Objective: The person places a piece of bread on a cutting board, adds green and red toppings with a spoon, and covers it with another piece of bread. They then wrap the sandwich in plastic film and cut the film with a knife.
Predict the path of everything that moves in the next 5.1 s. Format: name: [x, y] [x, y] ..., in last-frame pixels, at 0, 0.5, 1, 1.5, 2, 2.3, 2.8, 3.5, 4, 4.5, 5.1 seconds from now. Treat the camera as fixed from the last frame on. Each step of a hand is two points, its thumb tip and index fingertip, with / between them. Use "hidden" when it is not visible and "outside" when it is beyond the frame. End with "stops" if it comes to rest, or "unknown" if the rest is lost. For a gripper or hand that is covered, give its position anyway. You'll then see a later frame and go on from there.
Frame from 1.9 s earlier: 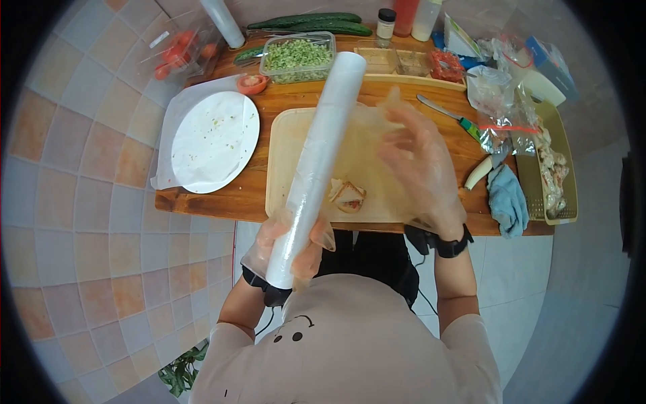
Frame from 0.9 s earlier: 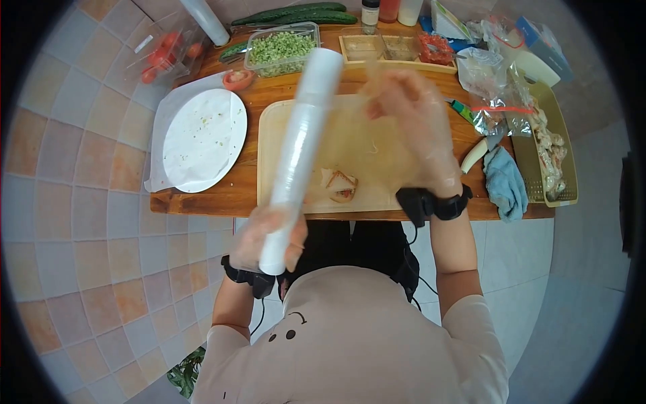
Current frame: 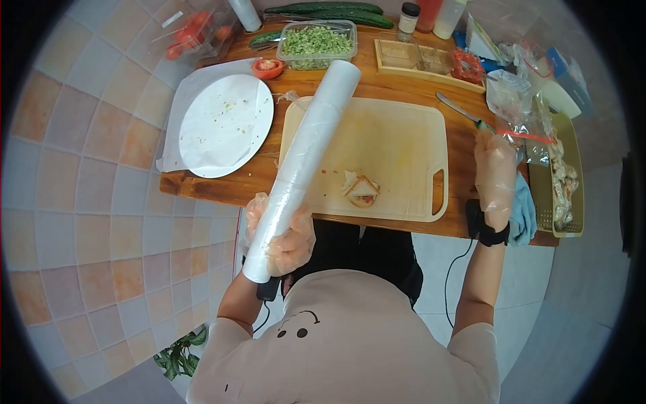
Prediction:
roll of plastic wrap: [302, 169] [334, 176] [354, 162] [326, 164] [329, 167] [333, 165] [333, 160] [338, 146] [334, 159] [332, 170] [342, 173]
left hand: [255, 196]/[287, 227] [285, 213]/[315, 229] [334, 230]/[331, 202] [280, 204]/[327, 215] [283, 211]/[327, 225] [287, 215]/[331, 228] [271, 217]/[315, 239] [326, 218]/[317, 189] [323, 227]/[323, 201] [301, 230]/[324, 214] [311, 242]/[327, 219]
right hand: [479, 142]/[481, 128] [374, 138]/[381, 130] [402, 138]/[410, 129] [416, 116]/[412, 117] [373, 142]/[376, 134] [377, 141]/[381, 137] [373, 140]/[373, 136] [405, 125]/[389, 139] [388, 138]/[389, 143] [433, 130]/[429, 136] [397, 139]/[396, 143]

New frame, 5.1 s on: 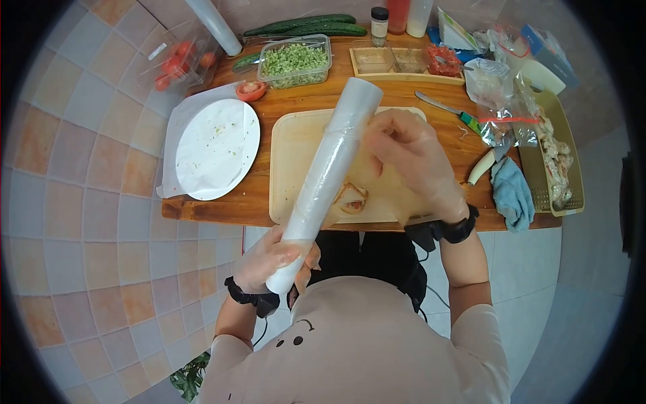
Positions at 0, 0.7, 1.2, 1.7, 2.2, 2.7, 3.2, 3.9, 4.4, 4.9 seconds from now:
roll of plastic wrap: [324, 182] [312, 182] [296, 178] [313, 182] [315, 176] [319, 174] [316, 175] [297, 181] [305, 178] [279, 178]
left hand: [299, 250]/[317, 227] [279, 240]/[318, 230] [265, 219]/[309, 215] [286, 233]/[321, 226] [309, 240]/[317, 219] [317, 240]/[315, 220] [315, 238]/[309, 216] [292, 234]/[310, 219] [313, 244]/[308, 218] [261, 236]/[299, 219]
right hand: [366, 143]/[367, 147] [356, 142]/[356, 125] [365, 122]/[364, 108] [348, 140]/[355, 132] [338, 148]/[348, 124] [357, 135]/[357, 131] [344, 140]/[347, 128] [347, 157]/[352, 136] [320, 207]/[316, 196] [326, 179]/[327, 160]

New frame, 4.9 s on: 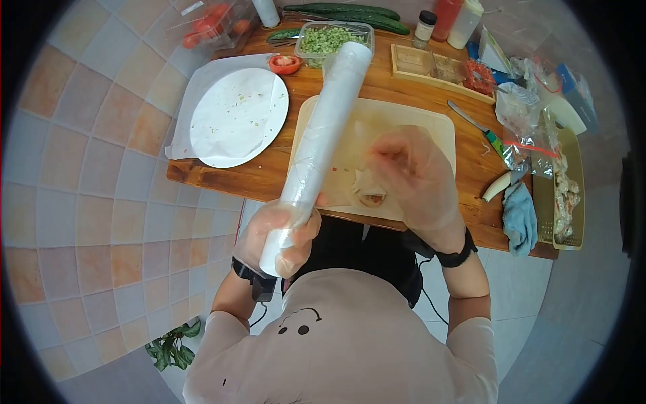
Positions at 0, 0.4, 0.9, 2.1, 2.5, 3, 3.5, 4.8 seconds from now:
roll of plastic wrap: [313, 157] [323, 161] [324, 156] [346, 152] [313, 148] [322, 147] [331, 145] [339, 145]
left hand: [283, 214]/[324, 203] [295, 218]/[327, 217] [297, 215]/[328, 212] [325, 224]/[337, 201] [270, 220]/[323, 192] [288, 232]/[332, 207] [303, 222]/[337, 210] [330, 207]/[309, 176]
right hand: [367, 167]/[370, 148] [343, 192]/[341, 181] [359, 169]/[362, 156] [360, 159]/[367, 149] [401, 128]/[399, 114] [347, 183]/[346, 171] [354, 159]/[359, 146] [375, 132]/[381, 121]

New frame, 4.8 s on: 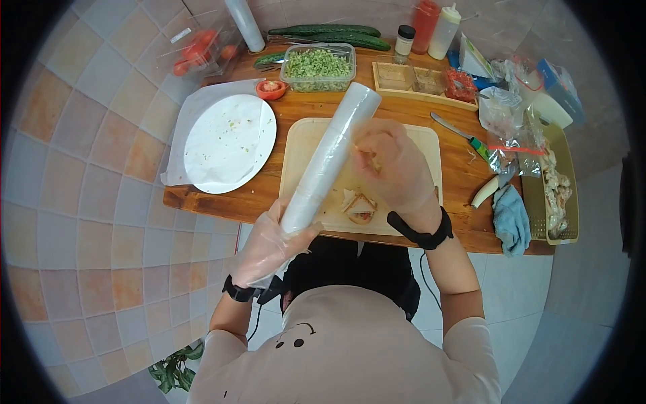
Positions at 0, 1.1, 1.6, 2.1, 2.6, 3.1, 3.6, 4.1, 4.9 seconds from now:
roll of plastic wrap: [325, 168] [297, 193] [254, 187] [244, 184] [285, 205] [325, 223] [340, 169] [356, 148] [349, 190]
torn scrap of clear plastic film: hidden hidden hidden [271, 118] [384, 112] [455, 142] [483, 159] [476, 171] [476, 171]
left hand: [319, 227]/[299, 199] [285, 245]/[295, 240] [224, 219]/[262, 226] [214, 219]/[252, 226] [260, 234]/[291, 244] [290, 257]/[323, 267] [313, 200]/[349, 205] [329, 184]/[360, 189] [316, 242]/[344, 234]
right hand: [357, 153]/[361, 143] [325, 159]/[332, 149] [288, 129]/[297, 129] [285, 121]/[288, 123] [401, 119]/[395, 123] [469, 151]/[460, 157] [490, 168]/[490, 164] [492, 173]/[494, 165] [415, 157]/[419, 150]

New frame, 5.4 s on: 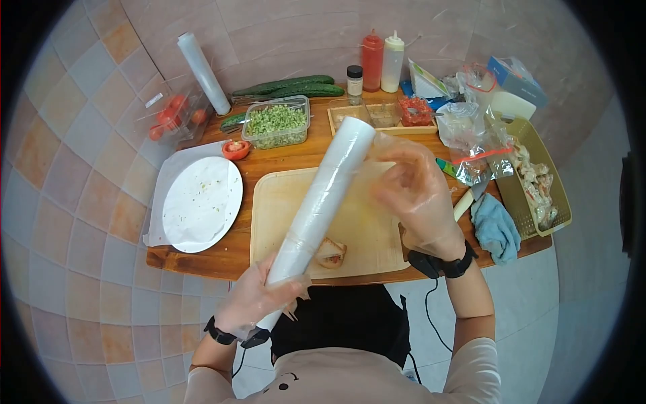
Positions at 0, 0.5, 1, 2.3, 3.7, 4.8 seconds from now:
roll of plastic wrap: [311, 220] [317, 188] [318, 187] [315, 188] [292, 178] [281, 181]
left hand: [306, 284]/[305, 263] [297, 254]/[285, 228] [288, 249]/[278, 211] [270, 255]/[281, 239] [253, 239]/[302, 236] [276, 254]/[300, 234]
right hand: [371, 184]/[382, 158] [362, 172]/[366, 160] [367, 166]/[370, 164] [343, 134]/[334, 152] [313, 186]/[314, 174] [302, 197]/[301, 182]

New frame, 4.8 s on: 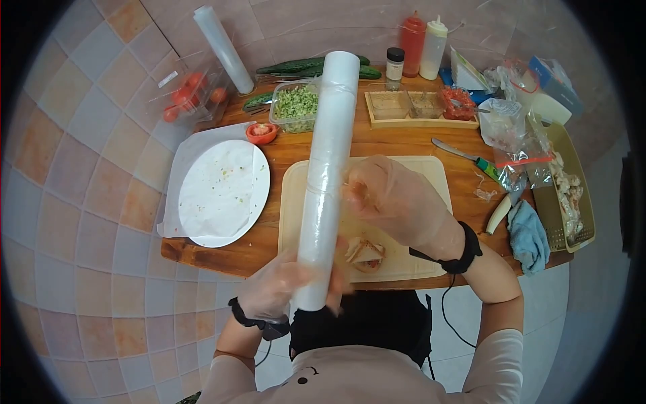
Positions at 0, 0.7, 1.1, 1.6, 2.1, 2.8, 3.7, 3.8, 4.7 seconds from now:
roll of plastic wrap: [326, 180] [318, 191] [317, 187] [308, 186] [323, 185] [321, 190] [299, 196] [302, 197] [323, 193]
left hand: [320, 271]/[343, 240] [313, 267]/[325, 230] [324, 274]/[330, 230] [317, 274]/[321, 227] [335, 272]/[331, 240] [328, 269]/[328, 249] [280, 269]/[317, 229] [284, 269]/[319, 231] [326, 263]/[323, 222]
right hand: [350, 201]/[350, 184] [362, 152]/[360, 151] [334, 191]/[345, 190] [352, 179]/[353, 169] [340, 202]/[346, 192] [334, 207]/[335, 177] [401, 133]/[402, 134] [406, 137]/[406, 140] [457, 167]/[449, 145]

